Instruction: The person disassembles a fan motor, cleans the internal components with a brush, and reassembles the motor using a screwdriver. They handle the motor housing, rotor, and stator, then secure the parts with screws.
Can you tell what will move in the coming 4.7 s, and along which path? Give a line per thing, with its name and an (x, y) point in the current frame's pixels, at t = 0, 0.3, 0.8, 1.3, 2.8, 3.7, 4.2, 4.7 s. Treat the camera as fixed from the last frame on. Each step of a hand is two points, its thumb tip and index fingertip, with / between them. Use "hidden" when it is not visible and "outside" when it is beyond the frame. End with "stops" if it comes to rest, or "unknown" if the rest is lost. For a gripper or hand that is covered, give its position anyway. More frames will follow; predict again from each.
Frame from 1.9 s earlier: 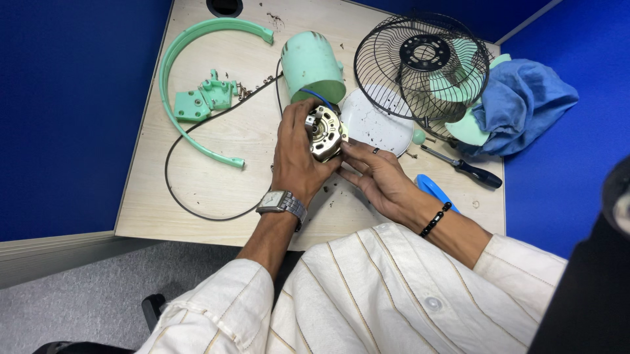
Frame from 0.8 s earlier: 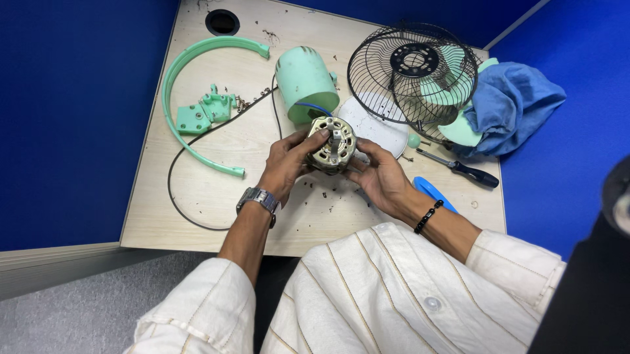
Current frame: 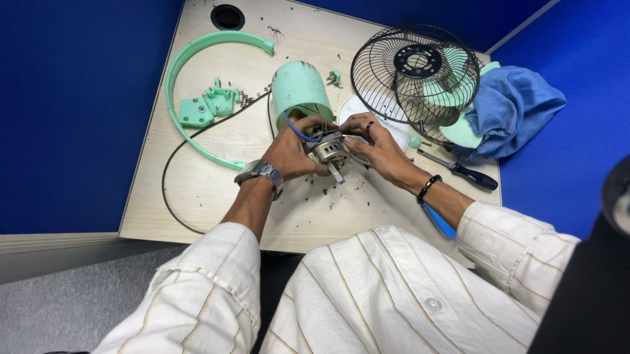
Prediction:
metal fan motor: (328, 150) (329, 134) (310, 89) (244, 49) (236, 83) (253, 101) (302, 112) (338, 151)
mint green motor housing: (300, 92) (297, 84) (267, 50) (185, 34) (193, 112) (172, 97) (191, 90) (257, 120)
black power cable: (163, 191) (163, 191) (262, 206) (222, 232) (217, 242) (226, 247) (174, 212) (177, 192)
left hand: (328, 178)/(326, 126) (327, 160)/(327, 115) (308, 107)/(303, 61) (239, 63)/(230, 13) (229, 104)/(221, 44) (246, 123)/(235, 64) (306, 143)/(292, 84) (341, 168)/(333, 126)
right hand: (347, 142)/(340, 132) (346, 126)/(339, 119) (354, 144)/(353, 139) (343, 166)/(341, 163) (274, 105)/(267, 94) (248, 106)/(250, 90) (325, 97)/(325, 81) (357, 141)/(361, 124)

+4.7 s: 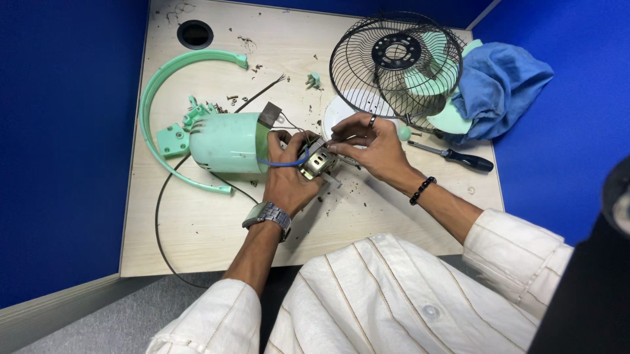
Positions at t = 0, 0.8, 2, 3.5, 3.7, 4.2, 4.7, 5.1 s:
metal fan motor: (316, 160) (315, 165) (311, 158) (308, 156) (307, 157) (309, 155) (306, 152) (303, 153)
mint green motor housing: (228, 143) (232, 142) (234, 139) (225, 123) stops
black-handled screwdriver: (454, 156) (454, 156) (454, 156) (454, 156) (454, 156) (449, 154) (407, 161) (383, 166)
left hand: (322, 176)/(307, 135) (315, 183)/(306, 136) (327, 172)/(313, 141) (310, 183)/(313, 131) (307, 184)/(312, 132) (303, 183)/(314, 131) (307, 176)/(305, 128) (305, 176)/(302, 131)
right hand: (334, 148)/(336, 130) (329, 153)/(333, 137) (328, 168)/(327, 150) (331, 179)/(331, 169) (394, 146)/(399, 140) (454, 161)/(461, 142) (420, 155)/(413, 144) (398, 158)/(398, 146)

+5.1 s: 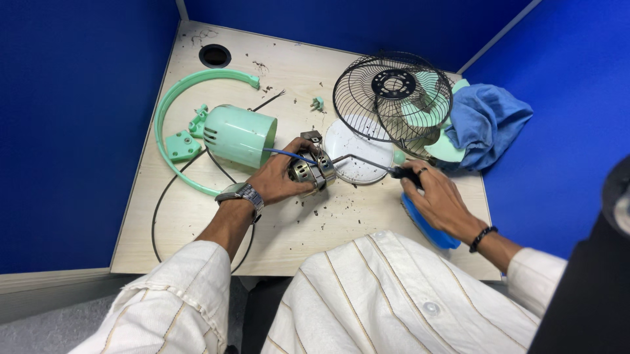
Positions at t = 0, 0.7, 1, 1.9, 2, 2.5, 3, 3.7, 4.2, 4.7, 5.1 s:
black-handled screwdriver: (399, 172) (368, 195) (361, 195) (363, 200) (365, 200) (392, 229) (370, 221) (359, 211) (393, 175) (410, 172) (404, 173)
right hand: (401, 179)/(402, 169) (366, 228)/(375, 188) (348, 242)/(372, 186) (348, 218)/(377, 179) (351, 219)/(381, 182) (382, 266)/(403, 218) (356, 244)/(380, 206) (346, 226)/(373, 194) (379, 184)/(402, 161) (408, 189)/(404, 172) (390, 191)/(384, 176)

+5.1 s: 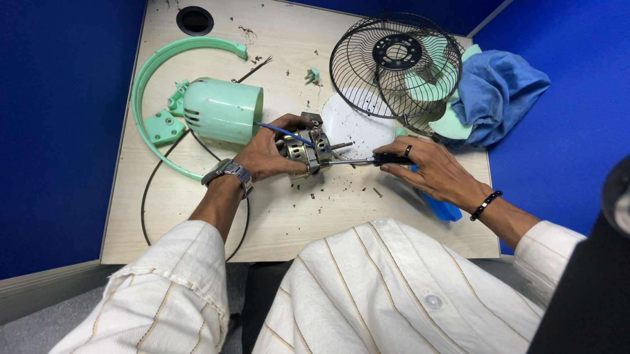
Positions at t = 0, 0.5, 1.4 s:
right hand: (384, 170)/(378, 155) (384, 171)/(379, 157) (374, 159)/(371, 158)

